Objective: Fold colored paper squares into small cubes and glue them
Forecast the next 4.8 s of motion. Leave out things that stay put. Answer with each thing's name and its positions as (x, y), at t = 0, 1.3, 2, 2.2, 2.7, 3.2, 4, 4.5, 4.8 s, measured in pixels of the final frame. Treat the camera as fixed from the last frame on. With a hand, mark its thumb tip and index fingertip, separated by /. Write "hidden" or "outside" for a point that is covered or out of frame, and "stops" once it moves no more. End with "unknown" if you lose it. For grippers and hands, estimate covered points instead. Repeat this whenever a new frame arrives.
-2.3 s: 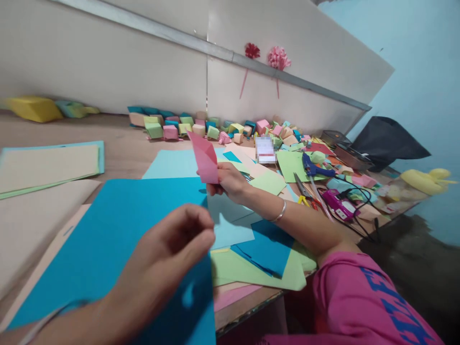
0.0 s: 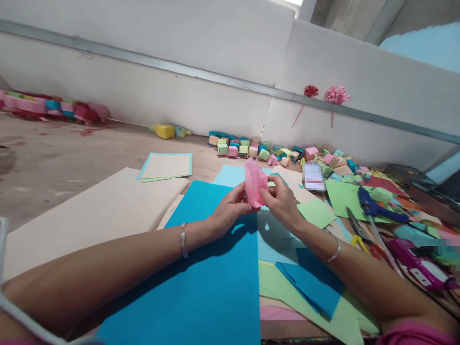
pink folded paper cube: (255, 184) (253, 187) (247, 193) (245, 196) (250, 199) (249, 206) (257, 199) stops
left hand: (258, 208)/(260, 181) (262, 204)/(253, 180) (246, 201)/(243, 188) (242, 200)/(240, 186) (242, 203)/(248, 186) (245, 202)/(252, 196) (256, 201)/(251, 196) (260, 212)/(252, 199) (257, 205)/(248, 197)
right hand: (262, 191)/(263, 186) (262, 193)/(260, 196) (261, 201)/(260, 204) (261, 200)/(259, 203) (258, 204)/(254, 202) (258, 207)/(252, 204) (259, 198)/(253, 194) (260, 196)/(257, 196) (262, 198)/(258, 198)

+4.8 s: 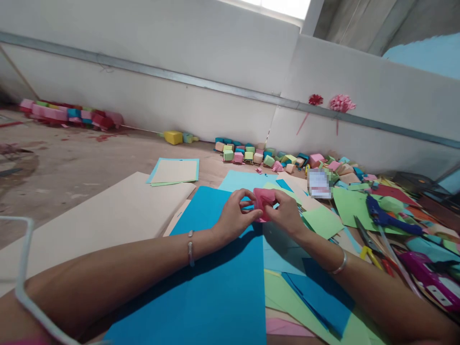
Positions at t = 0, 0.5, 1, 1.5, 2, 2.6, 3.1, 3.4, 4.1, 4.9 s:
left hand: (263, 211)/(255, 203) (250, 207)/(247, 196) (260, 207)/(253, 201) (262, 209)/(259, 209) (262, 216)/(265, 206) (254, 208)/(258, 206) (261, 211)/(261, 205) (261, 213)/(259, 207) (263, 211)/(261, 206) (268, 211)/(266, 197)
right hand: (268, 205)/(264, 204) (271, 202)/(268, 204) (270, 201)/(268, 204) (268, 203)/(266, 205) (268, 201)/(265, 200) (262, 207)/(260, 201) (265, 204)/(261, 201) (265, 204)/(260, 202) (269, 199)/(266, 199) (265, 198)/(268, 191)

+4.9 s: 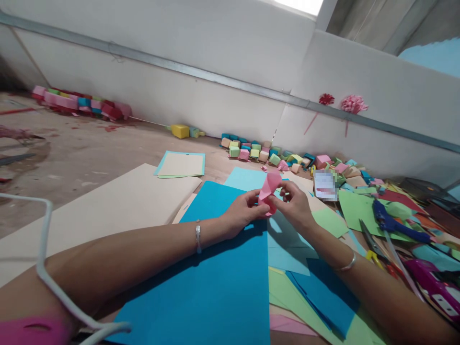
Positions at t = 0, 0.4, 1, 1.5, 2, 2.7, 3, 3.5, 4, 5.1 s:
pink folded paper cube: (270, 193) (268, 195) (267, 200) (267, 201) (274, 198) (271, 195) (269, 194) (273, 204) (273, 201) (274, 205)
left hand: (275, 209)/(273, 195) (271, 210)/(269, 198) (273, 215)/(275, 195) (270, 212)/(273, 201) (269, 211)/(276, 193) (266, 203)/(269, 196) (266, 200)/(269, 193) (270, 203)/(272, 207) (266, 204)/(267, 205) (267, 205)/(266, 207)
right hand: (272, 196)/(274, 189) (273, 195)/(275, 189) (271, 195)/(272, 203) (270, 198)/(268, 198) (269, 197)/(269, 197) (280, 198)/(274, 187) (274, 198)/(266, 194) (277, 200)/(267, 202) (276, 200)/(274, 201) unknown

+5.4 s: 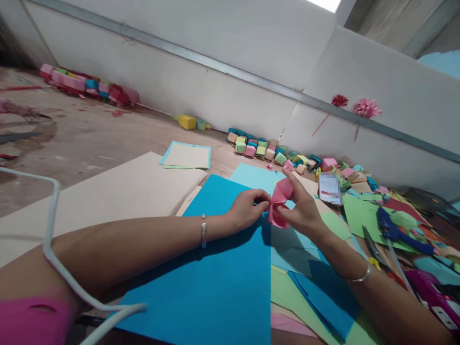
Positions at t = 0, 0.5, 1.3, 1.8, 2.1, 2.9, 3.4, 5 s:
pink folded paper cube: (280, 203) (280, 206) (270, 206) (270, 208) (272, 208) (267, 217) (265, 217) (264, 194)
left hand: (269, 206)/(273, 206) (269, 207)/(272, 208) (262, 206)/(264, 206) (263, 207)/(269, 205) (264, 207)/(270, 203) (258, 208)/(265, 206) (258, 207)/(267, 207) (262, 202)/(264, 198)
right hand: (279, 207)/(283, 168) (278, 205)/(279, 172) (277, 205)/(273, 186) (279, 198)/(282, 183) (279, 201)/(279, 182) (272, 207)/(275, 185) (277, 216)/(272, 215) (270, 201)/(273, 200)

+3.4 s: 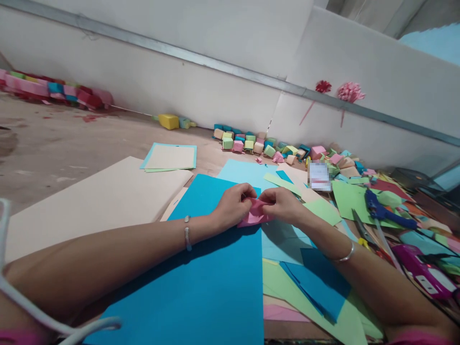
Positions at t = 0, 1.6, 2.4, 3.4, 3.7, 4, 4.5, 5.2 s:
pink folded paper cube: (254, 213) (251, 189) (250, 191) (262, 195) (261, 195) (261, 195) (263, 201) (264, 200)
left hand: (247, 203)/(255, 202) (250, 198)/(252, 194) (250, 197)/(251, 194) (258, 205)/(258, 200) (253, 200)/(257, 198) (252, 201)/(254, 198) (255, 202)/(257, 201) (260, 189)/(267, 193)
right hand: (266, 210)/(262, 209) (258, 196)/(260, 195) (251, 206)/(252, 198) (267, 195)/(262, 192) (264, 198)/(257, 194) (261, 200)/(258, 197) (265, 202)/(258, 203) (267, 195)/(263, 191)

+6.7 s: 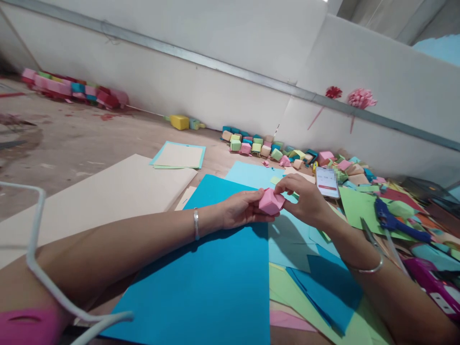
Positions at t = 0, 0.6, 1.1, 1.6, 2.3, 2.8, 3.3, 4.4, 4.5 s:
pink folded paper cube: (271, 202) (273, 210) (272, 213) (268, 211) (266, 214) (266, 218) (268, 217) (266, 213) (266, 212)
left hand: (269, 190)/(276, 198) (276, 201)/(279, 205) (278, 202)/(278, 207) (271, 187)/(276, 211) (273, 191)/(273, 214) (275, 194)/(271, 219) (277, 198)/(271, 220) (272, 187)/(271, 217) (273, 188)/(271, 217)
right hand: (284, 199)/(278, 199) (283, 203)/(277, 202) (283, 206)/(272, 211) (274, 205)/(280, 215) (274, 205)/(281, 218) (275, 208)/(282, 222) (276, 216)/(274, 217) (272, 207)/(274, 215) (273, 207)/(275, 215)

